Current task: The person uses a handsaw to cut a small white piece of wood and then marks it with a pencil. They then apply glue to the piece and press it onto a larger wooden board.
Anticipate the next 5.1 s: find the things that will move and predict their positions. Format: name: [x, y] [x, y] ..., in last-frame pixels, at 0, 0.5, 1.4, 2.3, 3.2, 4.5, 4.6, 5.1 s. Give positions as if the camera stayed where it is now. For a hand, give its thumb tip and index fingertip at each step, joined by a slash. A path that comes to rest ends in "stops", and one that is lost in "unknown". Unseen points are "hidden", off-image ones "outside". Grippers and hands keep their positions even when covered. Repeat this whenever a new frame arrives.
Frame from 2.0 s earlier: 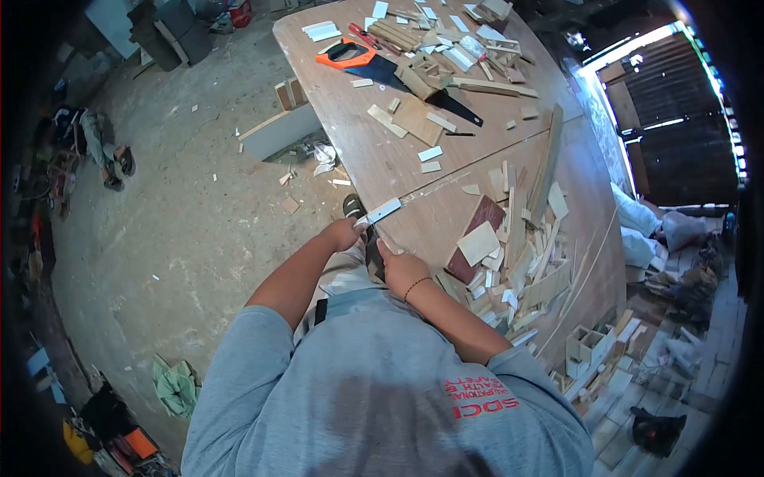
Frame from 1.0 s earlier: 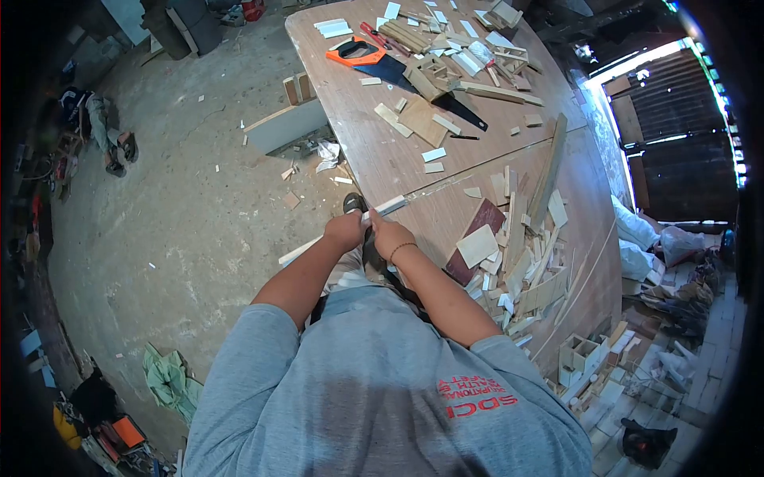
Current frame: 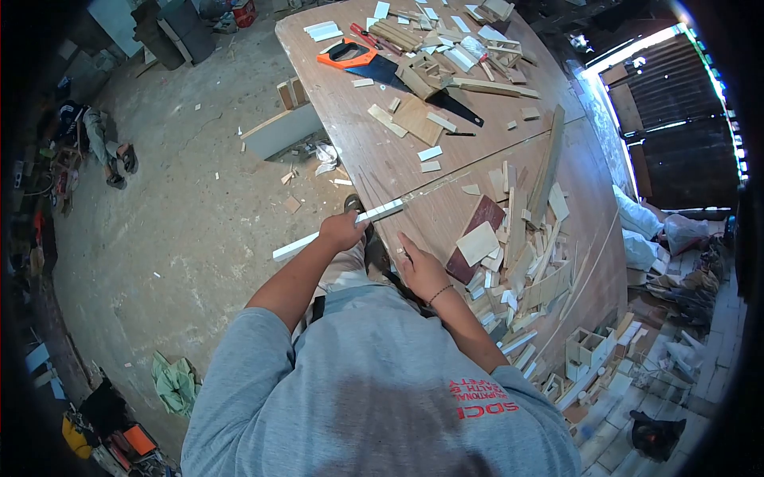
thin hacksaw blade with black handle: [390, 237] [382, 234] [363, 211] [373, 223] [372, 222] [396, 244] [412, 220] [384, 214]
left hand: [367, 223]/[354, 220] [366, 226]/[353, 221] [351, 227]/[352, 224] [352, 232]/[352, 229] [354, 235]/[351, 232] [351, 238]/[350, 237] [353, 239]/[351, 236] [364, 231]/[358, 223]
right hand: [404, 261]/[401, 231] [400, 266]/[396, 244] [375, 231]/[369, 214] [389, 247]/[381, 226] [387, 251]/[378, 226] [421, 290]/[415, 263] [431, 283]/[432, 254] [406, 265]/[404, 237]

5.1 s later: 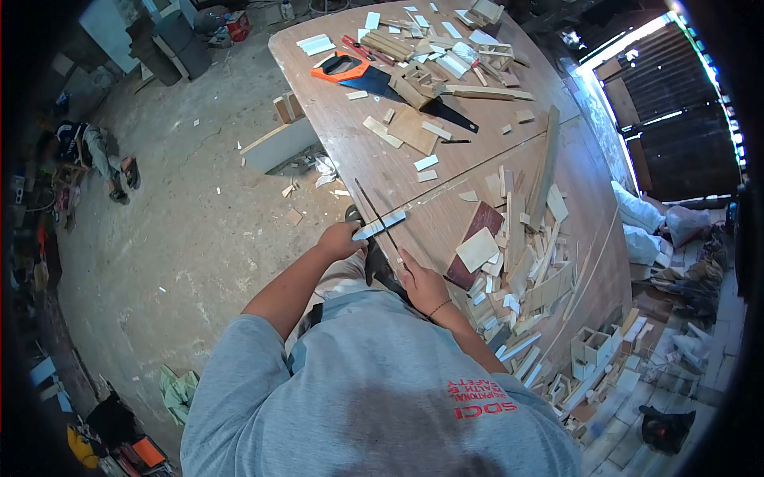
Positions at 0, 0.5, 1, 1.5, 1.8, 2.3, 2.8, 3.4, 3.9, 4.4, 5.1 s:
thin hacksaw blade with black handle: [382, 225] [376, 239] [377, 247] [373, 239] [371, 234] [367, 234] [371, 234] [372, 234] [373, 235] [372, 236] [376, 242]
right hand: [405, 274]/[403, 248] [394, 272]/[390, 246] [395, 280]/[391, 259] [388, 263]/[386, 257] [384, 254]/[378, 243] [378, 252]/[373, 237] [382, 258]/[377, 242] [382, 255]/[378, 239] [383, 254]/[379, 240] [385, 258]/[379, 240] [388, 259]/[384, 245]

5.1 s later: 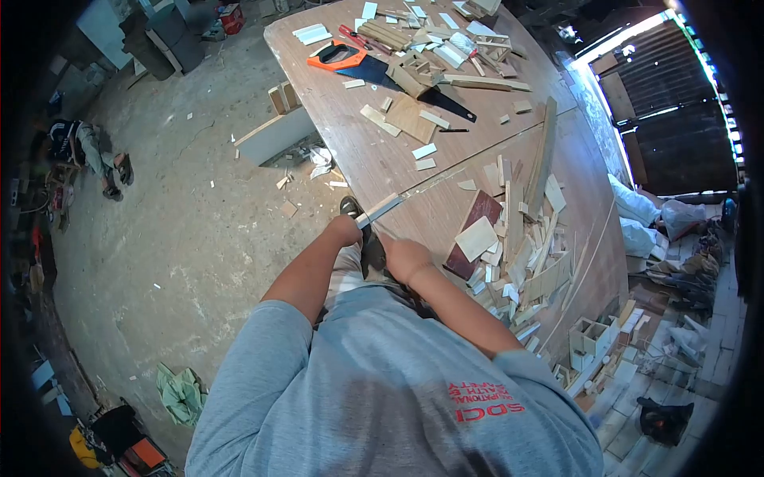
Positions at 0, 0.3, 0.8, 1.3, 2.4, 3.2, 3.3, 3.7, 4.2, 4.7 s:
long white-faced wood strip: [363, 221] [363, 219] [363, 220] [363, 221] [384, 218] [342, 228] [353, 227] [371, 217] [353, 232] [348, 222]
thin hacksaw blade with black handle: [375, 230] [376, 232] [376, 233] [386, 233] [497, 178] [449, 169] [451, 164] [461, 140] [442, 182] [447, 200]
left hand: [358, 237]/[350, 234] [355, 235]/[348, 232] [361, 238]/[350, 234] [358, 236]/[352, 230] [389, 218]/[373, 235] [352, 241]/[351, 229] [350, 237]/[350, 232] [374, 225]/[372, 223] [365, 248]/[349, 236] [366, 229]/[355, 220]
right hand: [388, 247]/[383, 234] [393, 259]/[386, 243] [389, 257]/[382, 241] [398, 268]/[391, 250] [442, 213]/[440, 204] [421, 209]/[416, 207] [420, 208]/[417, 205] [429, 192]/[422, 198] [421, 199]/[410, 209] [432, 221]/[427, 228]

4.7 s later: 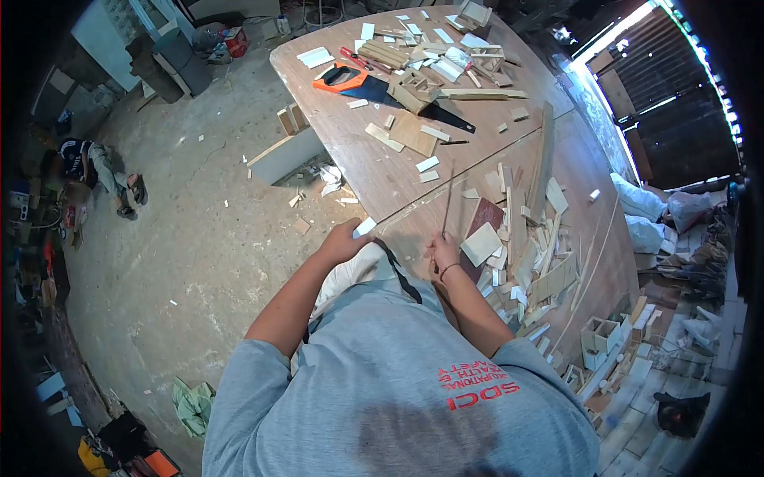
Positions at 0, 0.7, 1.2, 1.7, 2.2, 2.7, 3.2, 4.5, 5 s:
long white-faced wood strip: [358, 233] [377, 224] [374, 230] [388, 241] [383, 235] [364, 229] [360, 214] [326, 225] [299, 267]
thin hacksaw blade with black handle: [448, 207] [438, 214] [447, 194] [447, 194] [447, 194] [439, 193] [469, 200] [464, 190] [464, 190]
left hand: [375, 238]/[365, 231] [380, 211]/[376, 229] [364, 209]/[377, 238] [388, 229]/[387, 244] [404, 250]/[391, 234] [379, 232]/[377, 232] [360, 213]/[366, 220] [323, 209]/[336, 209] [301, 249]/[300, 239]
right hand: [437, 229]/[433, 236] [429, 250]/[430, 250] [414, 227]/[414, 212] [391, 236]/[386, 235] [400, 223]/[394, 223] [428, 228]/[440, 212] [459, 235]/[465, 223] [430, 191]/[438, 181] [444, 143]/[443, 130]

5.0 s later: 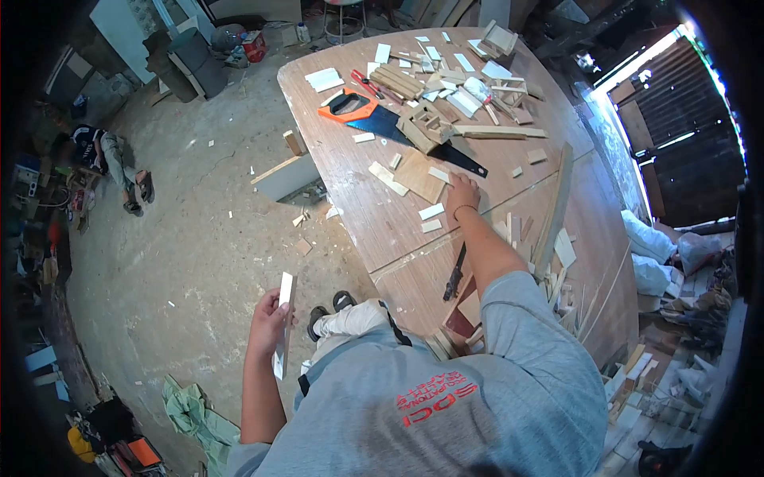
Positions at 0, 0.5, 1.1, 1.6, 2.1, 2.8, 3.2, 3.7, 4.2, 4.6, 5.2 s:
long white-faced wood strip: [284, 322] [303, 309] [339, 304] [349, 312] [356, 320] [368, 327] [370, 328] [369, 323] [363, 317] [359, 306] [345, 285]
small white rectangular wood piece: [442, 175] [435, 199] [414, 288] [376, 314] [380, 324] [394, 339] [396, 342] [393, 334] [384, 329] [383, 315] [364, 266]
left hand: [287, 305]/[288, 293] [302, 290]/[304, 281] [353, 298]/[358, 283] [352, 326]/[365, 295] [363, 332]/[369, 305] [369, 335]/[379, 311] [372, 339]/[384, 314] [372, 331]/[382, 308] [371, 325]/[379, 304] [371, 310]/[378, 290] [362, 271]/[361, 257]
right hand: [452, 190]/[453, 175] [429, 205]/[429, 201] [414, 284]/[414, 271] [380, 306]/[388, 276] [386, 312]/[404, 281] [398, 327]/[421, 301] [399, 327]/[423, 301] [398, 319]/[422, 296] [407, 304]/[419, 291] [401, 293]/[409, 284] [419, 221]/[415, 210]

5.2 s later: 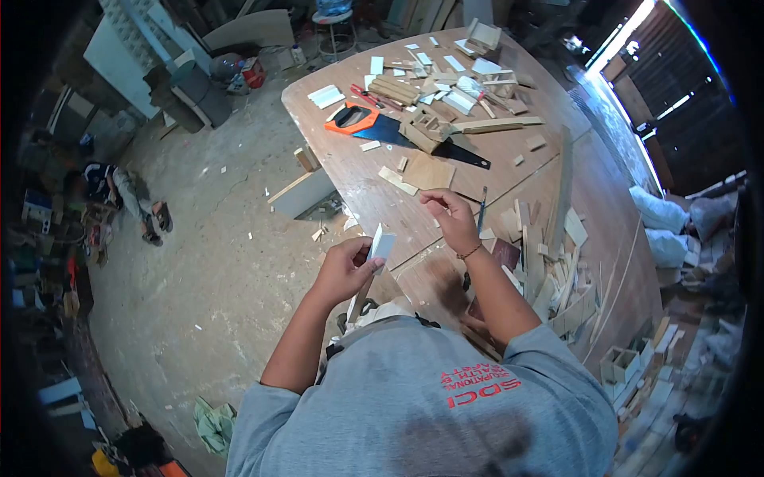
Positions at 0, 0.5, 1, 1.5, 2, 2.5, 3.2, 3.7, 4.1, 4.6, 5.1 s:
long white-faced wood strip: [366, 274] [363, 257] [380, 261] [393, 266] [392, 271] [400, 263] [395, 257] [396, 273] [390, 276] [387, 275] [382, 267]
small white rectangular wood piece: [381, 250] [327, 232] [343, 247] [360, 255] [360, 262] [358, 253] [354, 252] [359, 258] [368, 267] [380, 267] [412, 278]
black pencil: [470, 200] [463, 204] [421, 248] [420, 284] [412, 288] [402, 331] [400, 314] [439, 265] [398, 284] [413, 283] [443, 290]
left hand: [381, 260]/[378, 248] [331, 235]/[331, 231] [346, 246]/[346, 244] [364, 254]/[364, 248] [362, 260]/[361, 252] [359, 252]/[355, 245] [355, 252]/[354, 245] [364, 257]/[362, 251] [376, 270]/[367, 256] [338, 259]/[363, 251] [315, 254]/[344, 243]
right hand: [427, 209]/[423, 200] [470, 208]/[469, 201] [435, 240]/[426, 226] [407, 280]/[411, 273] [400, 283]/[404, 278] [387, 328]/[387, 330] [384, 303]/[384, 300] [419, 265]/[421, 264] [387, 286]/[382, 264] [394, 285]/[397, 262] [431, 291]/[431, 272]

